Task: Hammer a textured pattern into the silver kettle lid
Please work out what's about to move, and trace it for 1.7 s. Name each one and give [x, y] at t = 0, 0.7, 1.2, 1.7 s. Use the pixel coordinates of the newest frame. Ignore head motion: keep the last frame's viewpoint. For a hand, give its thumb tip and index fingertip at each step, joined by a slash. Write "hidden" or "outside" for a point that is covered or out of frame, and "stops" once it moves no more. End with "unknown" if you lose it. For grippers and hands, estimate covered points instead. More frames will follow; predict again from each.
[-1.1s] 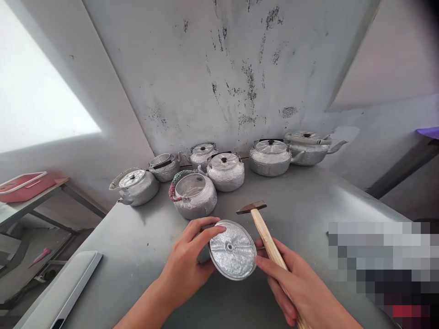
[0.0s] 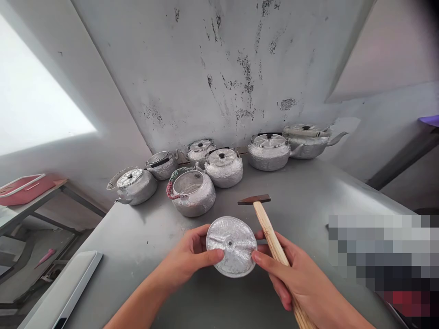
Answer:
left hand: [227, 254]/[234, 231] [231, 279]/[223, 222] [231, 274]/[219, 213] [234, 289]/[223, 218]

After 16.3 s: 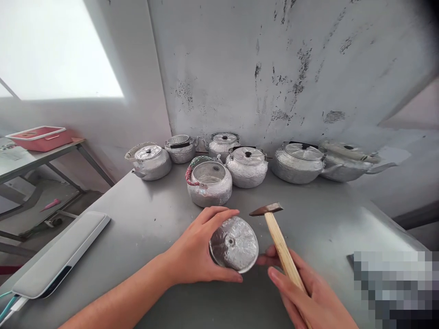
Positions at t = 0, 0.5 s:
round silver kettle lid: [234, 244] [245, 250]

